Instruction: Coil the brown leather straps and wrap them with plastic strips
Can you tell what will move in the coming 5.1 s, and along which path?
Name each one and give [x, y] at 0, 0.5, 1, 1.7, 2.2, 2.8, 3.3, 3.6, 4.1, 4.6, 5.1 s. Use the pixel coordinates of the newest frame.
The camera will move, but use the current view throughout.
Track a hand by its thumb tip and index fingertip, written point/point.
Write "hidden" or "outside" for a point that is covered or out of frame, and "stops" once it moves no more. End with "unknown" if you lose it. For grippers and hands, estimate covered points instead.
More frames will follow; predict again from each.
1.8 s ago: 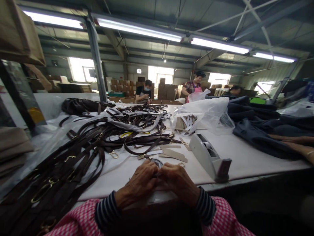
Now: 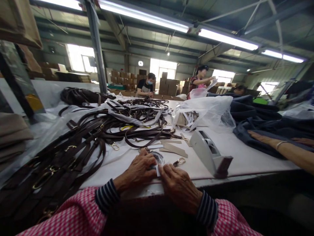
brown leather strap in white wrapping: [155, 159] [155, 162] [156, 157] [164, 144] [176, 152] [174, 155] [174, 164] [176, 167] [163, 174] [161, 174] [160, 177]
small white paper strip: [158, 170] [157, 169] [159, 162] [163, 146] [177, 153] [177, 156] [177, 158] [174, 168] [167, 181] stops
left hand: [158, 171]/[155, 170] [157, 171]/[155, 172] [159, 164]/[156, 165] [165, 148]/[159, 154] [179, 154]/[172, 159] [176, 160]/[171, 163] [181, 157]/[173, 168] [180, 169]/[170, 175] [161, 167]/[159, 166] [160, 153]/[163, 155] [161, 162]/[166, 161]
right hand: [163, 180]/[157, 167] [181, 171]/[176, 159] [223, 151]/[222, 156] [233, 161]/[231, 168] [212, 172]/[213, 182] [182, 157]/[184, 170] [179, 163]/[176, 172] [182, 175]/[179, 167] [171, 163]/[171, 164] [166, 163]/[165, 155] [165, 162]/[166, 163]

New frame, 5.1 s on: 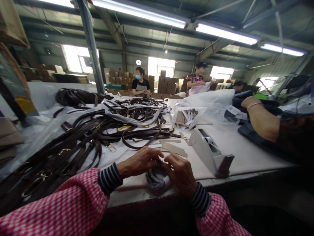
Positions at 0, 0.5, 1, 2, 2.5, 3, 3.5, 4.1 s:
left hand: [160, 162]/[165, 161] [161, 192]/[163, 164] [158, 187]/[159, 160] [158, 192]/[157, 167] [161, 191]/[160, 168] [160, 186]/[162, 169] [159, 182]/[159, 174] [158, 182]/[160, 173]
right hand: [164, 162]/[164, 164] [164, 165]/[167, 173] [158, 162]/[157, 156] [161, 163]/[157, 166] [165, 168]/[164, 173] [162, 166]/[162, 169] [162, 164]/[160, 165] [161, 165]/[160, 161]

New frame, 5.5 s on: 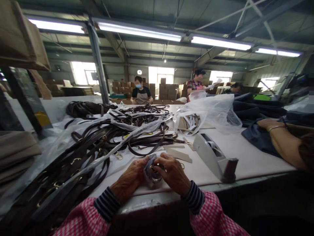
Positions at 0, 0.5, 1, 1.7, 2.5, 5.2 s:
brown leather strap in white wrapping: [114, 150] [114, 150] [114, 150] [114, 150] [114, 150] [164, 166]
left hand: [151, 158]/[156, 161] [158, 170]/[158, 165] [158, 169]/[159, 167] [156, 168]/[158, 165] [152, 170]/[153, 167] [163, 169]/[172, 164]
right hand: [153, 167]/[154, 168] [158, 166]/[158, 170] [157, 173]/[159, 171] [158, 169]/[157, 172] [156, 171]/[156, 172] [167, 209]/[179, 211]

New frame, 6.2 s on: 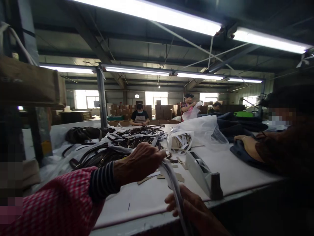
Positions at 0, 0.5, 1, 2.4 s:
brown leather strap in white wrapping: [173, 182] [170, 199] [183, 211] [167, 186]
left hand: [157, 158]/[156, 161] [163, 183]/[161, 187] [178, 189]/[173, 192] [159, 181]/[155, 198]
right hand: [181, 201]/[172, 203] [170, 191]/[167, 211] [188, 218]/[182, 227] [189, 184]/[182, 179]

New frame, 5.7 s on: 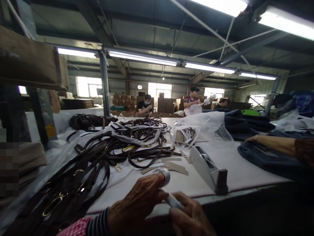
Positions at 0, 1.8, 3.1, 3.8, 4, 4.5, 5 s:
brown leather strap in white wrapping: [165, 184] [158, 148] [161, 188] [158, 184] [156, 186] [156, 178] [152, 177]
left hand: [168, 196]/[166, 192] [154, 133]/[162, 136] [155, 198]/[154, 198] [155, 197]/[162, 189] [149, 195]/[157, 190] [153, 190]/[157, 186] [155, 185]/[151, 187]
right hand: [169, 210]/[163, 204] [161, 183]/[154, 186] [168, 185]/[163, 182] [162, 192]/[161, 191] [167, 185]/[160, 180] [157, 185]/[156, 186] [174, 169]/[175, 169]

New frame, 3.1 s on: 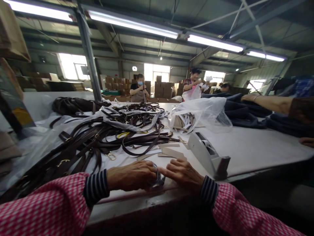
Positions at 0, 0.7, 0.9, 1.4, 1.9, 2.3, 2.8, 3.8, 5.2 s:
brown leather strap in white wrapping: [158, 177] [155, 172] [153, 174] [153, 166] [149, 165] [138, 161] [145, 161] [158, 168] [152, 169]
small white paper strip: hidden hidden hidden hidden [167, 154] [169, 153] [174, 162] hidden hidden
left hand: [151, 188]/[151, 188] [152, 186]/[160, 178] [145, 184]/[154, 179] [150, 178]/[154, 174] [151, 174]/[147, 175] [142, 150]/[141, 160] [144, 151]/[148, 153] [158, 175]/[160, 181] [157, 177]/[158, 172]
right hand: [166, 174]/[160, 170] [159, 180]/[158, 179] [164, 172]/[157, 168] [154, 173]/[153, 173] [172, 156]/[173, 156] [177, 157]/[175, 158] [175, 165]/[171, 164] [162, 176]/[161, 183] [157, 171]/[156, 174]

